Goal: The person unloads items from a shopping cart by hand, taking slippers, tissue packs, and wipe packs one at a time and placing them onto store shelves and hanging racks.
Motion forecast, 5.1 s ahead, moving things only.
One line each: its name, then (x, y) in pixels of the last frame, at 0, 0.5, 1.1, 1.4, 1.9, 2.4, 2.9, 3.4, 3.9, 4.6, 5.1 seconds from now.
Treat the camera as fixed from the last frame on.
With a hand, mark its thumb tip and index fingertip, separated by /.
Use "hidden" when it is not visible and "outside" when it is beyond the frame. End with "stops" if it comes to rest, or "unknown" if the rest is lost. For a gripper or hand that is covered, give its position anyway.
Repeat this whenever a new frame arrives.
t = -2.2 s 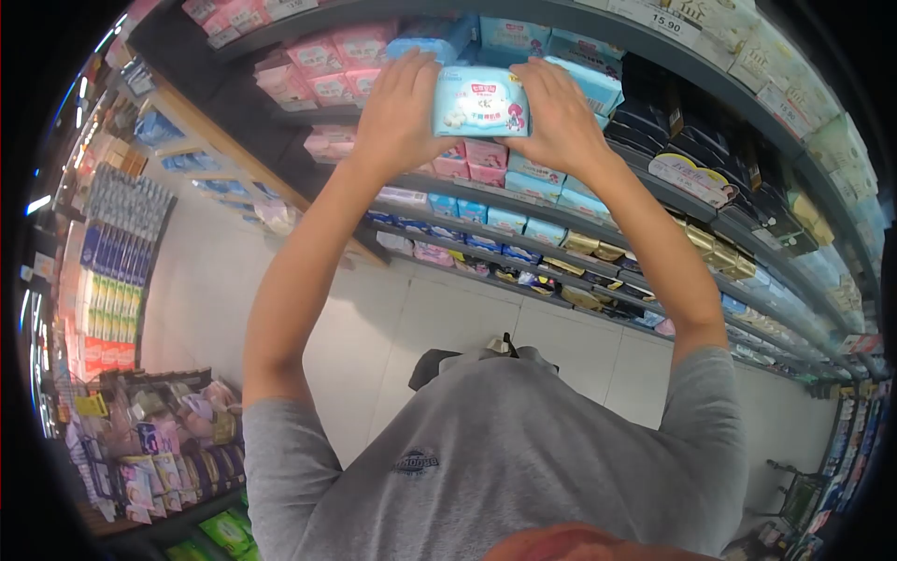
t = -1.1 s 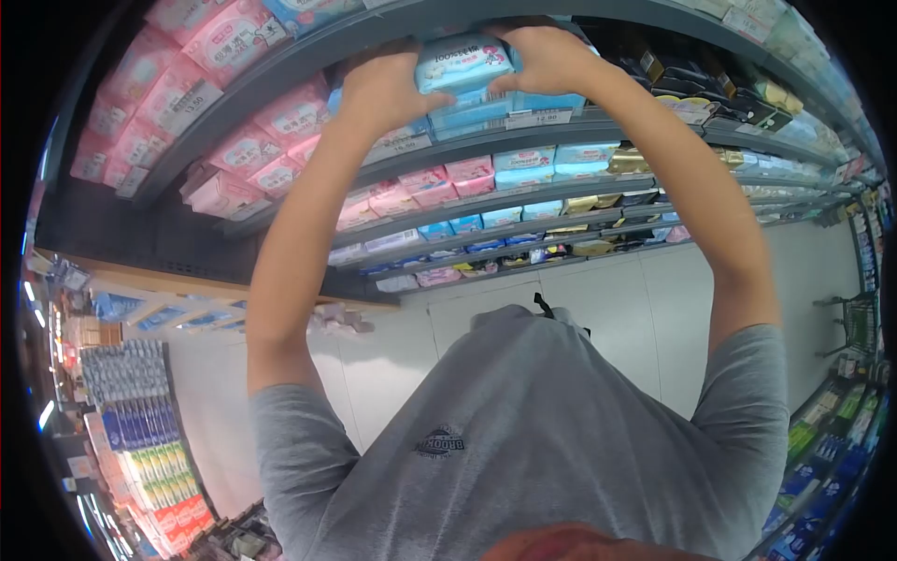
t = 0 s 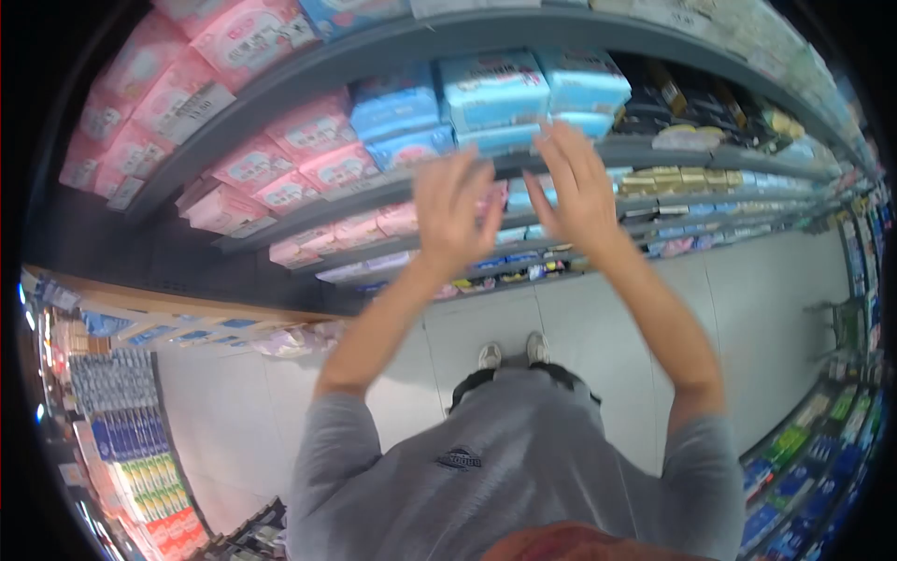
left hand: (493, 194)/(490, 171) (456, 410)/(452, 411) (740, 311)/(738, 308) (710, 308)/(705, 308) (782, 298)/(778, 297) (801, 299)/(798, 298) (812, 302)/(809, 302) (850, 313)/(847, 312) (838, 289)/(837, 290) (875, 307)/(874, 304) (876, 313)/(874, 308)
right hand: (540, 179)/(542, 141) (648, 460)/(645, 464) (728, 398)/(723, 399) (719, 435)/(715, 440) (759, 407)/(753, 409) (811, 379)/(808, 382) (806, 381)/(804, 379) (832, 374)/(830, 375) (832, 372)/(830, 373) (880, 334)/(879, 335) (882, 320)/(881, 322)

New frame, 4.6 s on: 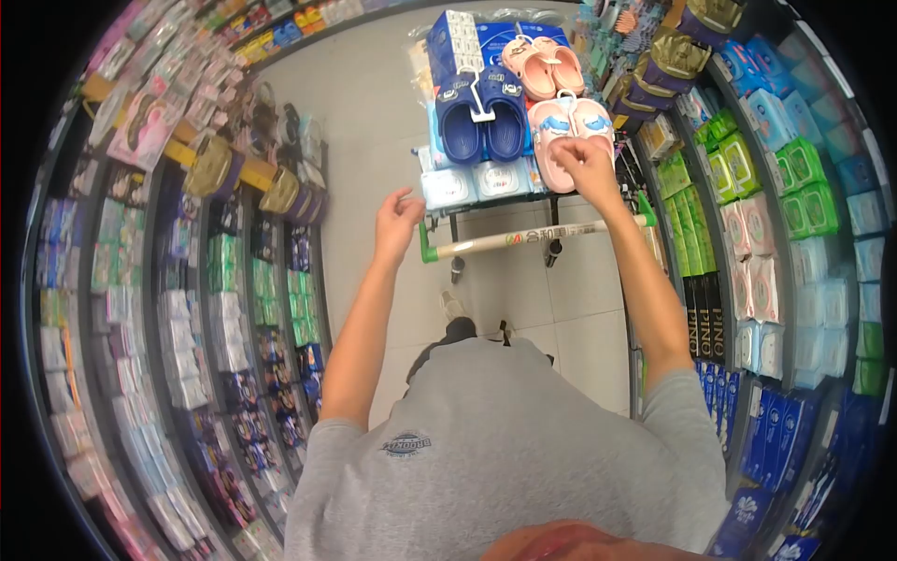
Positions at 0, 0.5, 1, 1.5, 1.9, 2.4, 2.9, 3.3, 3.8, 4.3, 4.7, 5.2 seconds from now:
navy blue clogs on white hanger: (481, 122) (480, 117) (481, 123) (476, 114) (368, 125) (277, 125) (315, 30) outside outside outside outside outside
left hand: (419, 203)/(409, 190) (452, 145)/(437, 138) (455, 141)/(440, 133) (446, 145)/(433, 127) (329, 171)/(319, 148) (243, 165)/(240, 146) (278, 51)/(282, 41) outside outside outside outside outside
right hand: (557, 152)/(557, 154) (493, 64)/(500, 65) (474, 70)/(477, 71) (465, 56)/(472, 60) (337, 73)/(345, 75) (249, 85)/(259, 84) outside outside outside outside outside outside

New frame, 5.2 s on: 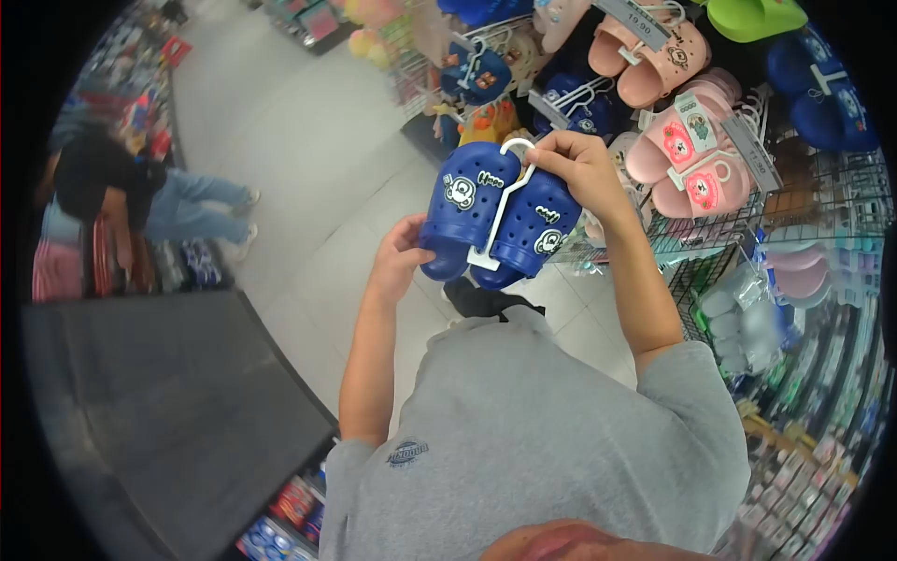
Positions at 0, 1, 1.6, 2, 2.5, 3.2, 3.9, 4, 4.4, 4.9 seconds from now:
navy blue clogs on white hanger: (499, 213) (485, 172) (491, 173) (502, 158) (523, 146) (523, 157) (523, 157) (523, 157) hidden hidden
left hand: (432, 255)/(435, 216) (427, 152)/(450, 142) (437, 161)/(457, 150) (450, 156)/(466, 144) (482, 151)/(490, 132) (459, 195)/(459, 192) (572, 354)/(571, 351) (588, 373)/(587, 370) (611, 359)/(607, 352) (685, 437)/(684, 432)
right hand: (535, 154)/(536, 160) (520, 133)/(523, 139) (516, 136)/(522, 139) (518, 123)/(523, 126) (538, 120)/(542, 120) (531, 261)/(528, 260) (506, 440)/(504, 437) (521, 443)/(519, 440) (554, 463)/(551, 461) (623, 487)/(621, 484)

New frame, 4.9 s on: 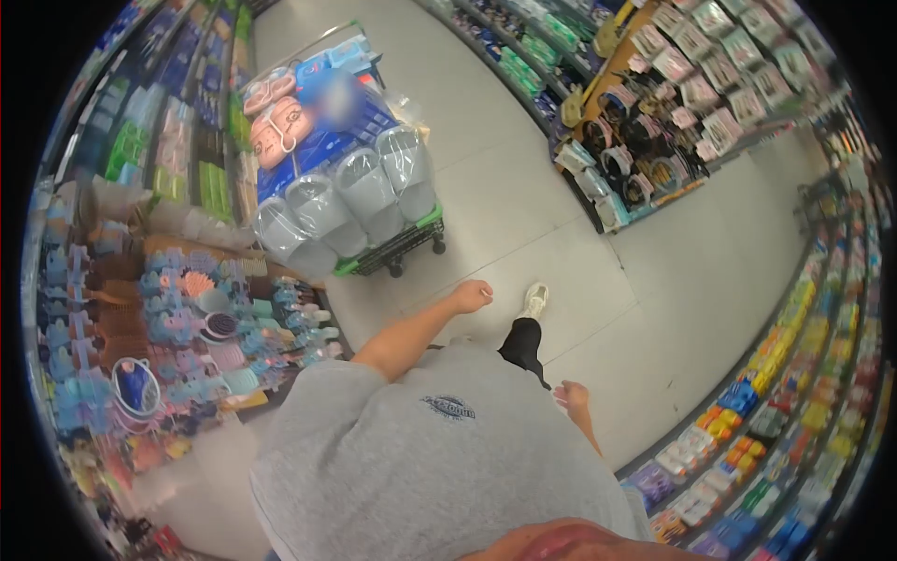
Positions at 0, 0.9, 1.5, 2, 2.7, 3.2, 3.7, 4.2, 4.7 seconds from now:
blue Vinda tissue multipack: (353, 111) (353, 111) (351, 107) (353, 113) (380, 4) outside outside (302, 2) (249, 8)
left hand: (485, 300)/(483, 297) (425, 153)/(424, 157) (365, 104)/(329, 133) (359, 102)/(332, 125) (351, 5)/(352, 14) outside outside (286, 3)/(292, 5) outside/(244, 15)
right hand: (564, 383)/(562, 383) (554, 166)/(555, 170) (368, 70)/(357, 69) (356, 74)/(343, 78) outside outside outside outside outside/(247, 1)

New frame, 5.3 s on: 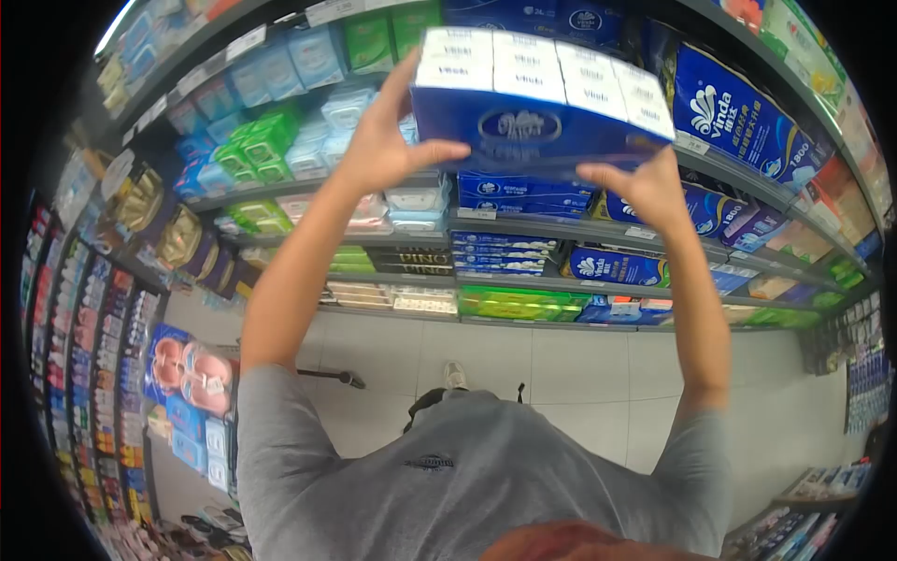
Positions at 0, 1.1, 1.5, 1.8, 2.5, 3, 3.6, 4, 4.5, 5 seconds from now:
blue Vinda tissue multipack: (540, 105) (502, 55) (500, 54) (497, 55) (497, 55) (497, 55) (497, 55) (497, 55) hidden hidden
left hand: (464, 156)/(429, 52) (465, 68)/(452, 46) (464, 63)/(435, 31) (452, 65)/(434, 44) (485, 303)/(497, 305) (448, 460)/(457, 458) (289, 439)/(293, 432) (204, 424)/(200, 421) (209, 403)/(208, 406) (204, 402)/(204, 402)
right hand: (584, 171)/(613, 118) (554, 60)/(561, 39) (548, 56)/(555, 35) (538, 45)/(549, 29) (423, 322)/(417, 328) (383, 445)/(378, 450) (284, 461)/(286, 461) (186, 384)/(191, 385) (179, 366)/(182, 357) (177, 358)/(183, 354)

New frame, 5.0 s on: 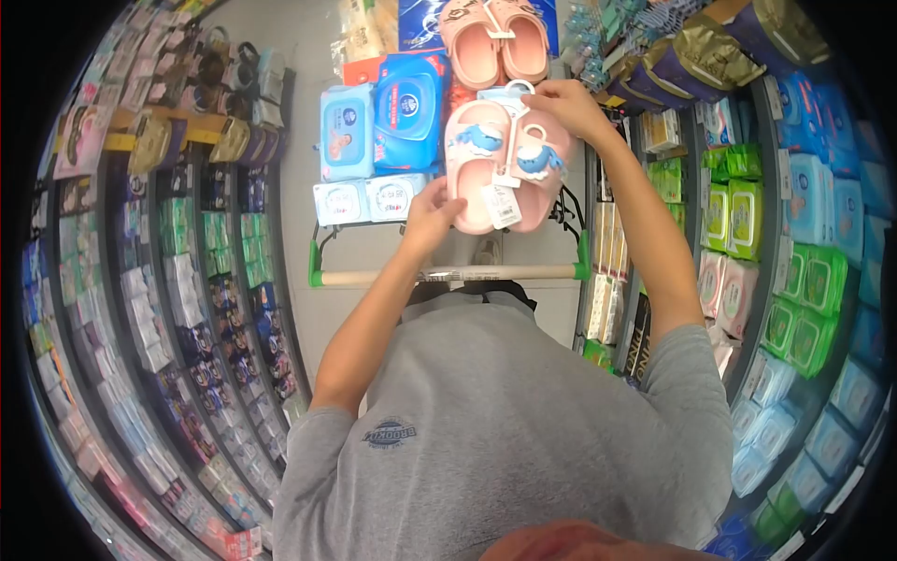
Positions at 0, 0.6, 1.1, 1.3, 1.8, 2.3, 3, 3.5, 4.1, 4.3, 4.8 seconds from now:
pink slippers with blue airplane decorations: (506, 161) (366, 197) (141, 262) (127, 229) (156, 60) outside outside outside outside outside outside
left hand: (463, 202)/(459, 180) (318, 273)/(312, 230) (152, 308)/(140, 286) (135, 270)/(125, 251) (146, 99)/(145, 84) outside outside outside unknown
right hand: (525, 100)/(537, 107) (297, 141)/(325, 133) (90, 266)/(97, 257) (82, 231)/(87, 227) (121, 50)/(126, 49) outside unknown

